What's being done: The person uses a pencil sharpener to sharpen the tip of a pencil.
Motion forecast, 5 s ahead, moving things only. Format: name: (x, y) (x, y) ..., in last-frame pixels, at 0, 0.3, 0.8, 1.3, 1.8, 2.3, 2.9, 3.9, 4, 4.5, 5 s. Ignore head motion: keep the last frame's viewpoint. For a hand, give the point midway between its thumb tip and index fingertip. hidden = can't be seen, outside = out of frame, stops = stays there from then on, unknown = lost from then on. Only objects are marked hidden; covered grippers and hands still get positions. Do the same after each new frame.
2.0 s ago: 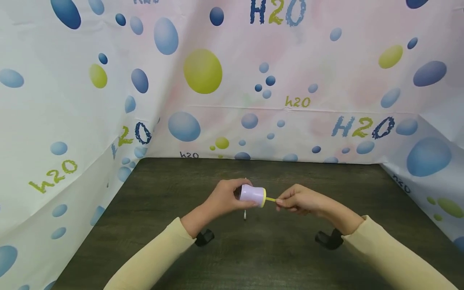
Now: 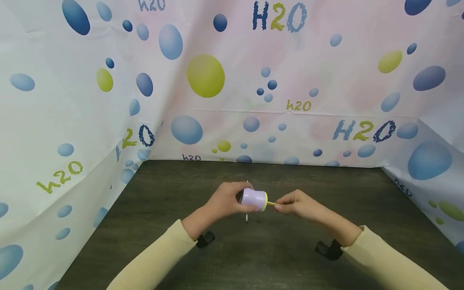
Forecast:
lilac pencil sharpener with yellow lid: (254, 199) (255, 192) (252, 192) (249, 189) (253, 196) (250, 193) (252, 195) (251, 190) (249, 189) (252, 194) (246, 188)
yellow and black striped pencil: (282, 205) (282, 194) (281, 198) (278, 191) (281, 201) (279, 193) (280, 198) (279, 192) (278, 190) (280, 198) (275, 188)
left hand: (255, 200) (255, 192) (253, 194) (250, 190) (254, 197) (251, 194) (253, 196) (251, 190) (251, 190) (253, 196) (248, 189)
right hand: (272, 207) (272, 194) (270, 199) (272, 191) (273, 205) (275, 193) (271, 200) (270, 192) (271, 190) (272, 205) (269, 190)

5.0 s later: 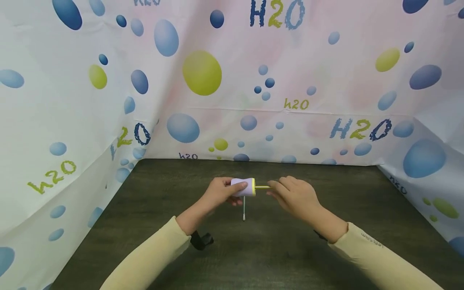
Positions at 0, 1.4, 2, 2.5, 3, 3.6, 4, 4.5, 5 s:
lilac pencil sharpener with yellow lid: (244, 187) (249, 194) (243, 187) (247, 194) (247, 191) (252, 205) (247, 196) (252, 199) (248, 196)
yellow and black striped pencil: (273, 188) (277, 195) (272, 187) (275, 195) (276, 191) (279, 210) (276, 197) (279, 202) (276, 197)
left hand: (245, 189) (250, 194) (245, 188) (249, 196) (249, 193) (251, 206) (249, 197) (253, 201) (248, 197)
right hand: (267, 189) (270, 194) (270, 188) (265, 198) (271, 191) (271, 214) (271, 196) (269, 206) (270, 194)

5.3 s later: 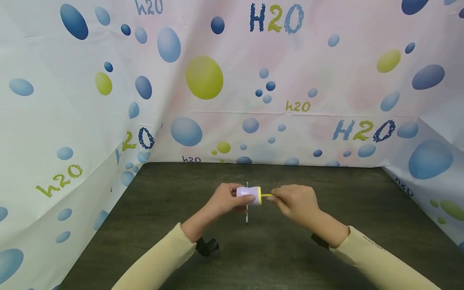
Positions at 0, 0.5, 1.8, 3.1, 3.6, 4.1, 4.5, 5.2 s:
yellow and black striped pencil: (278, 196) (277, 191) (278, 194) (280, 197) (277, 194) (280, 207) (276, 192) (278, 205)
right hand: (267, 197) (267, 195) (271, 192) (269, 202) (271, 195) (268, 211) (268, 194) (266, 207)

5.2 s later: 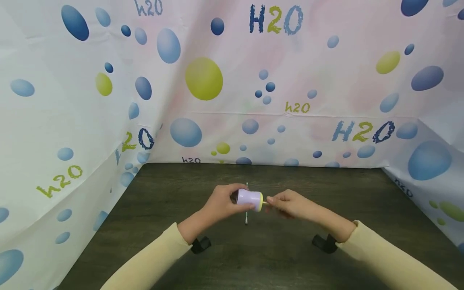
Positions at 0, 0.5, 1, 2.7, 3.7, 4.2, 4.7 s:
yellow and black striped pencil: (278, 206) (279, 200) (276, 193) (279, 196) (279, 212) (278, 198) (276, 194)
right hand: (265, 208) (267, 202) (268, 198) (270, 198) (269, 215) (265, 203) (266, 194)

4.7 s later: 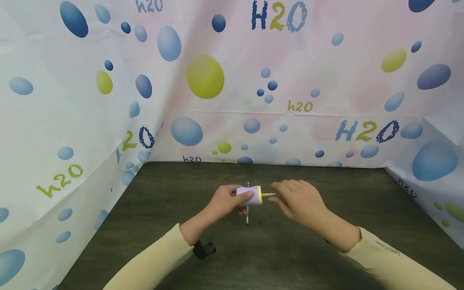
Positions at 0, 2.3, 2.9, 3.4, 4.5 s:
yellow and black striped pencil: (278, 195) (280, 207) (278, 201) (278, 209) (276, 197)
right hand: (268, 195) (269, 212) (270, 199) (268, 210) (268, 197)

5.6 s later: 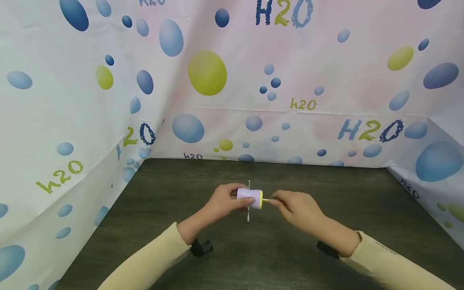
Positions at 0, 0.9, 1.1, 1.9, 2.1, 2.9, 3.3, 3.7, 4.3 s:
lilac pencil sharpener with yellow lid: (250, 198) (249, 199) (250, 201) (248, 197) (250, 201) (248, 198) (238, 191) (235, 190) (226, 189)
yellow and black striped pencil: (278, 202) (278, 205) (278, 205) (278, 205) (278, 205) (281, 209) (288, 204) (291, 205) (295, 200)
left hand: (252, 198) (251, 199) (251, 198) (251, 197) (251, 200) (248, 197) (239, 190) (237, 190) (227, 189)

